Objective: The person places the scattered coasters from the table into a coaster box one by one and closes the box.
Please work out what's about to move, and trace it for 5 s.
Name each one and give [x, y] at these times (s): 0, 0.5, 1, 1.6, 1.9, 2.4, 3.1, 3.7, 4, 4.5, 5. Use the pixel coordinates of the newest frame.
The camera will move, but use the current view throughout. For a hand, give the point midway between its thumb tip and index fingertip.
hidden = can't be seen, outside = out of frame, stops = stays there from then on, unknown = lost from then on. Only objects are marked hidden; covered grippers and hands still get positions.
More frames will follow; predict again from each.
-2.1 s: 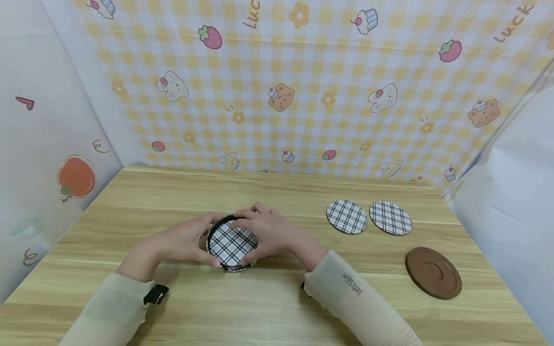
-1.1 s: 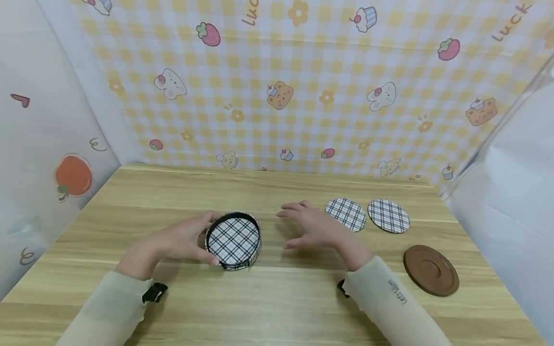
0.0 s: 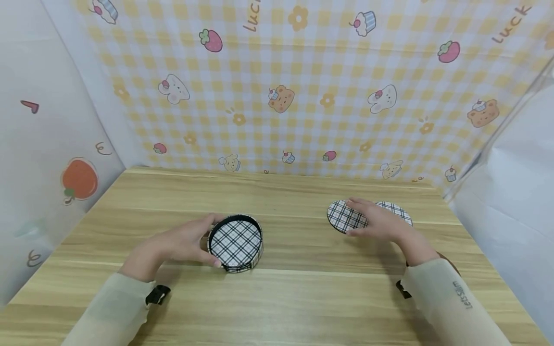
round plaid coaster: [347, 217] [347, 218] [348, 217] [347, 219] [347, 219] [349, 221] [347, 225] [334, 226] [323, 225] [303, 230] [280, 232]
right hand: [344, 218] [350, 217] [347, 218] [345, 221] [345, 223] [347, 223] [346, 229] [333, 230] [321, 229] [301, 234] [279, 236]

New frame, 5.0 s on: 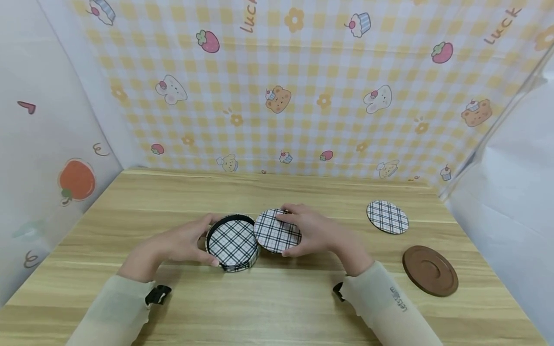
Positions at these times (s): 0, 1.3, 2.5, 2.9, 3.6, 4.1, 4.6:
round plaid coaster: [278, 231] [231, 239] stops
right hand: [276, 235] [230, 243] [250, 241] [274, 229] [336, 212] [370, 206] [381, 205]

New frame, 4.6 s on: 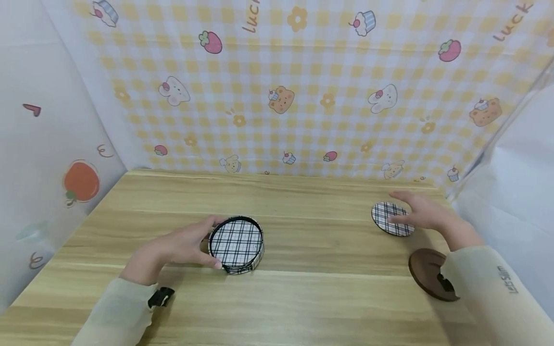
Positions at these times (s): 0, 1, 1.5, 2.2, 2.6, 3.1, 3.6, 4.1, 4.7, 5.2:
round plaid coaster: [393, 219] [393, 219] [391, 219] [395, 221] [397, 220] [388, 221] [372, 218] [349, 218] [319, 225] [288, 229]
right hand: [386, 207] [393, 222] [391, 223] [394, 225] [396, 225] [386, 225] [372, 223] [348, 221] [318, 229] [286, 233]

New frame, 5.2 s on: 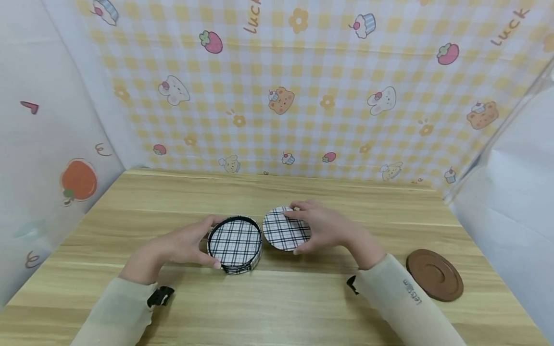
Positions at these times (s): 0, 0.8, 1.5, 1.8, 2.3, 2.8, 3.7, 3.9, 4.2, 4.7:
round plaid coaster: [287, 229] [245, 237] [233, 241] stops
right hand: [285, 234] [244, 243] [233, 246] [233, 246] [236, 244] [275, 236] [370, 240] [388, 245] [417, 258] [438, 278]

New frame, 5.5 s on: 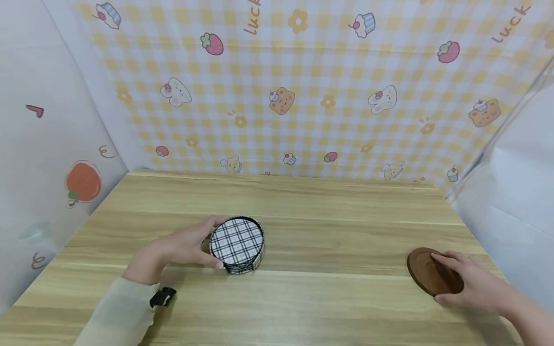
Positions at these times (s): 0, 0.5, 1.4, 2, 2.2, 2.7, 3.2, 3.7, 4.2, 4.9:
round brown wooden lid: [435, 273] [429, 268] [392, 249] [348, 236] [332, 235] [298, 234] [272, 232] [246, 235] [235, 237] [235, 238]
right hand: [434, 279] [427, 274] [389, 254] [348, 241] [332, 239] [298, 239] [272, 240] [246, 241] [235, 243] [234, 244]

